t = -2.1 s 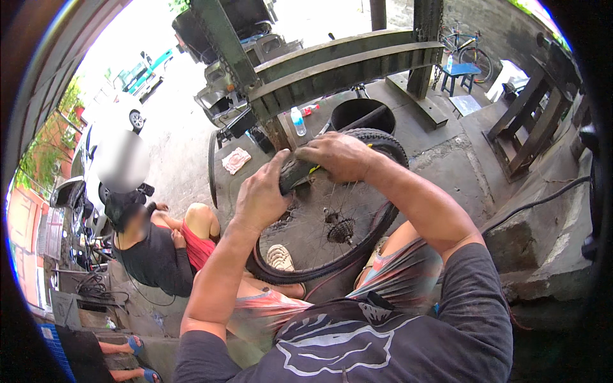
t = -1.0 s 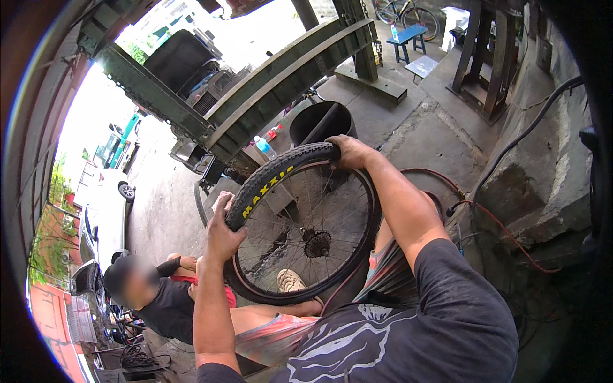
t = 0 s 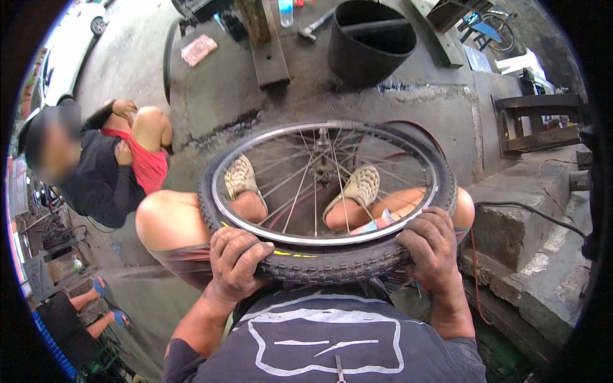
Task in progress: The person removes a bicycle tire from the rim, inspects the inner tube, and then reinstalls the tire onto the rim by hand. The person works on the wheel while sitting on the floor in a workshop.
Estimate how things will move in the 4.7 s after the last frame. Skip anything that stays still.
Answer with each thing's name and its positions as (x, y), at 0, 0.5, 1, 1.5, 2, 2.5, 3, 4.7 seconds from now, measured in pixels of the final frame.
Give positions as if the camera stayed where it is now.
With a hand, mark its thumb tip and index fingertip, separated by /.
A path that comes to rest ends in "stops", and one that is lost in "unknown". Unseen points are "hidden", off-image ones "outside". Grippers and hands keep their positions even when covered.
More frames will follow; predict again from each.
bicycle wheel with black Maxxis tire: (326, 193) (317, 190) (280, 161) (249, 129) (246, 121) (301, 146) (274, 185) (290, 211)
left hand: (273, 260)/(267, 249) (268, 263)/(267, 257) (206, 171)/(212, 154) (226, 81)/(219, 72) (205, 74)/(202, 41) (217, 168)/(238, 108) (245, 203)/(239, 181) (257, 219)/(249, 205)
right hand: (402, 247)/(399, 236) (396, 260)/(399, 240) (364, 235)/(344, 163) (227, 211)/(245, 124) (261, 199)/(255, 125) (327, 141)/(323, 103) (312, 204)/(305, 179) (315, 218)/(314, 208)

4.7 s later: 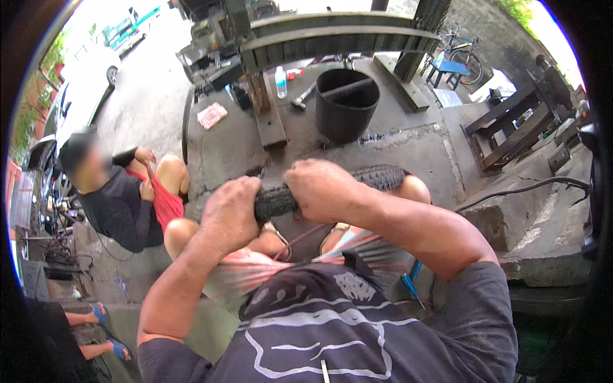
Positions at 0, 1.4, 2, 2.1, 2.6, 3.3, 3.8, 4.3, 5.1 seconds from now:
bicycle wheel with black Maxxis tire: (287, 203) (293, 164) (289, 165) (286, 165) (283, 167) (278, 161) (269, 170) (278, 165) (284, 150)
left hand: (264, 210)/(259, 199) (263, 173)/(264, 155) (273, 163)/(274, 156) (272, 162)/(274, 156) (273, 162)/(271, 155) (270, 159)/(263, 154) (260, 171)/(255, 163) (256, 163)/(250, 148) (239, 141)/(233, 118)
right hand: (305, 208)/(305, 201) (320, 170)/(316, 154) (294, 173)/(298, 161) (292, 173)/(297, 160) (290, 169)/(292, 159) (291, 168)/(290, 158) (276, 173)/(275, 164) (290, 169)/(281, 144) (330, 136)/(326, 117)

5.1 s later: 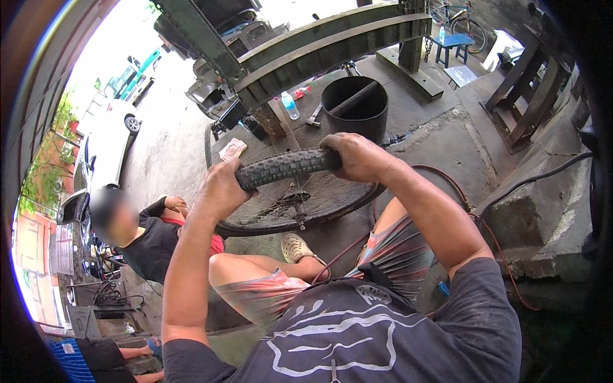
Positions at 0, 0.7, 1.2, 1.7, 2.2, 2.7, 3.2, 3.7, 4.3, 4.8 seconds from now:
bicycle wheel with black Maxxis tire: (295, 191) (295, 180) (318, 190) (309, 192) (319, 176) (328, 179) (319, 169) (320, 188) (317, 191) (315, 191)
left hand: (252, 191)/(241, 171) (215, 191)/(209, 171) (244, 209)/(235, 189) (281, 190)/(276, 166) (252, 209)/(241, 193) (266, 213)/(257, 196) (263, 215)/(243, 187) (277, 188)/(266, 164) (284, 193)/(274, 174) (265, 220)/(253, 192)
right hand: (338, 166)/(330, 148) (340, 158)/(337, 135) (359, 163)/(354, 136) (330, 173)/(300, 133) (360, 144)/(342, 110) (342, 144)/(330, 123) (332, 122)/(326, 110) (348, 149)/(325, 117) (358, 159)/(349, 139) (373, 164)/(363, 143)

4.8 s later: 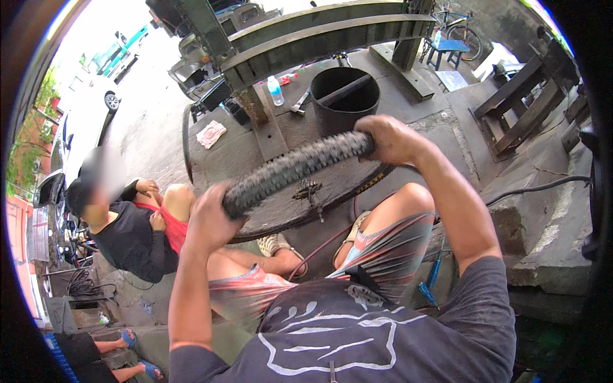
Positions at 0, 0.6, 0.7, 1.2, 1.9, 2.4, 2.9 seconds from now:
bicycle wheel with black Maxxis tire: (305, 187) (314, 232) (314, 232) (314, 234) (297, 226) (302, 216) (322, 184)
left hand: (248, 215)/(237, 184) (262, 297)/(257, 280) (261, 300)/(256, 279) (254, 288)/(244, 272) (266, 283)/(239, 259) (261, 271)/(257, 250) (248, 230)/(238, 204)
right hand: (367, 163)/(359, 140) (410, 233)/(409, 213) (412, 236)/(407, 214) (422, 226)/(413, 186) (388, 214)/(384, 190) (390, 215)/(399, 176) (384, 155)/(372, 117)

